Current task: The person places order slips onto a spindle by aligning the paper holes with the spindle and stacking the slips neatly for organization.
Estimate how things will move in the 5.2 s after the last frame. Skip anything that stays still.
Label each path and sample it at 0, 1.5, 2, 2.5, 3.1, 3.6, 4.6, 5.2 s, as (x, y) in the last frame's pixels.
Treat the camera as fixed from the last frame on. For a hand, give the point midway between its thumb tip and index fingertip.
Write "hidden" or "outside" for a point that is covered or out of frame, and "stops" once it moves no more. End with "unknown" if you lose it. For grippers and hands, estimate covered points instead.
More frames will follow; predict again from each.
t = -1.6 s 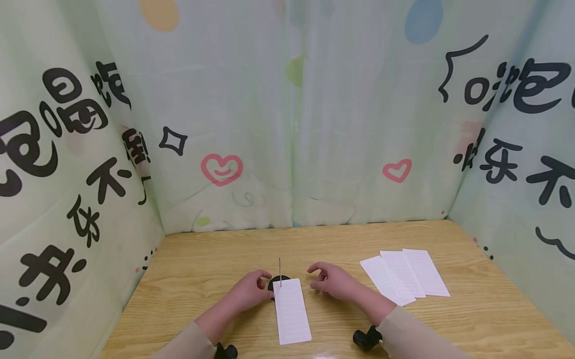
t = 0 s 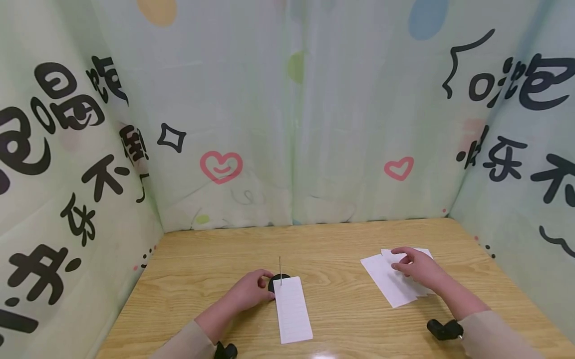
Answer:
white lined order slip: (395, 265) (400, 271) (402, 270) (400, 270) (402, 267) (399, 262) (382, 267) (364, 271)
right hand: (396, 258) (406, 256) (405, 257) (409, 252) (416, 247) (413, 242) (393, 243) (375, 243)

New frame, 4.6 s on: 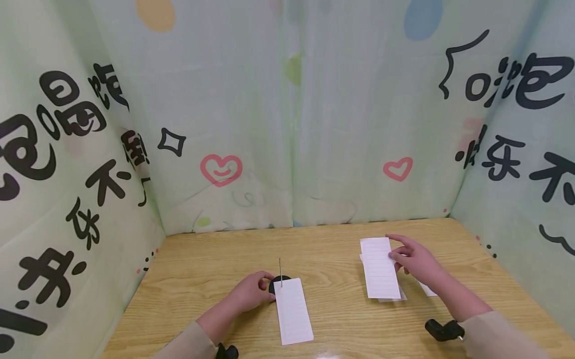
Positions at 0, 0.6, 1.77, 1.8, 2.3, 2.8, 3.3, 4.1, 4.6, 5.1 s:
white lined order slip: (380, 267) (362, 270) (325, 277) (323, 277) (311, 278) (301, 280) (297, 281) stops
left hand: (283, 285) (283, 285) (283, 286) (283, 286) (283, 286) (283, 286) (280, 280) (276, 253) (289, 253) (289, 253)
right hand: (392, 243) (375, 243) (337, 248) (336, 248) (323, 249) (314, 249) (309, 251) stops

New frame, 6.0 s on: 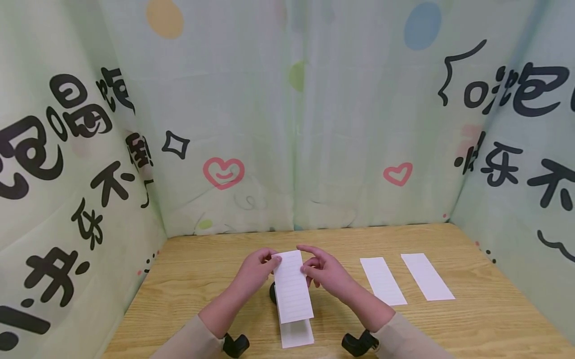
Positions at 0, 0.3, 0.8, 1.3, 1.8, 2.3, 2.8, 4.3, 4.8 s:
white lined order slip: (293, 286) (293, 286) (293, 287) (293, 289) (293, 295) (292, 299) (292, 304) (295, 315) (295, 316)
left hand: (289, 257) (290, 257) (287, 259) (287, 260) (287, 266) (287, 272) (288, 275) (287, 287) (286, 287)
right hand: (307, 256) (308, 255) (306, 256) (305, 258) (305, 264) (304, 268) (307, 280) (309, 293) (310, 292)

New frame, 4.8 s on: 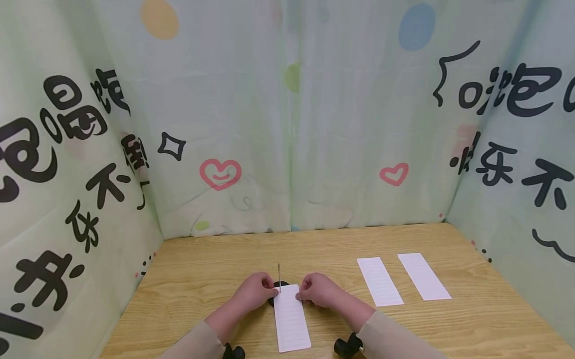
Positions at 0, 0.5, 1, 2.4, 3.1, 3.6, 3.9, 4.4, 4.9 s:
white lined order slip: (380, 281) (380, 281) (380, 281) (380, 281) (379, 281) (379, 281) (378, 281) (372, 281) (367, 277)
right hand: (307, 293) (312, 289) (330, 280) (380, 263) (383, 261) (383, 261) (382, 263) (384, 259) (377, 253)

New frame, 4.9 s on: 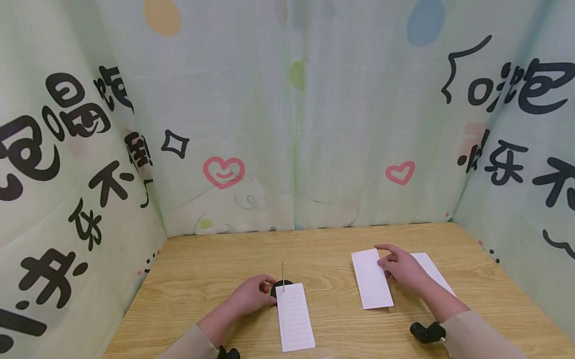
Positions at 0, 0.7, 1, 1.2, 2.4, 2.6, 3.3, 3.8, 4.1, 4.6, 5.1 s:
white lined order slip: (372, 278) (357, 279) (350, 278) (345, 278) (313, 282) (308, 283) (298, 287) (297, 289) (296, 291) stops
left hand: (285, 289) (285, 290) (285, 289) (285, 289) (285, 289) (285, 290) (277, 269) (286, 258) (291, 258) stops
right hand: (382, 253) (367, 251) (359, 250) (355, 249) (324, 251) (319, 252) (311, 255) (310, 257) stops

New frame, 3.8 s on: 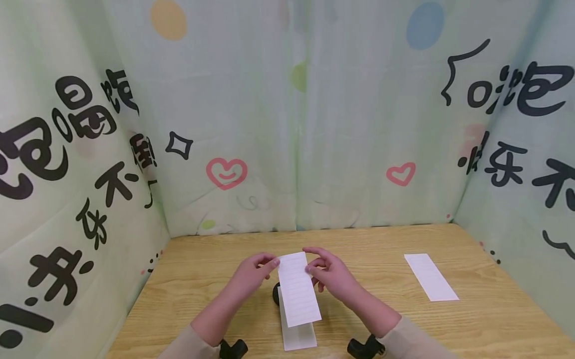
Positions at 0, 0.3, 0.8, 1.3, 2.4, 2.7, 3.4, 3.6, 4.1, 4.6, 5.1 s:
white lined order slip: (299, 288) (298, 290) (296, 289) (295, 290) (295, 293) (296, 298) (296, 306) (296, 309) (297, 315) stops
left hand: (288, 258) (293, 258) (293, 258) (293, 259) (291, 261) (290, 267) (290, 273) (290, 275) (291, 282) stops
right hand: (311, 257) (311, 257) (311, 258) (309, 259) (310, 261) (309, 266) (309, 275) (309, 278) (309, 284) stops

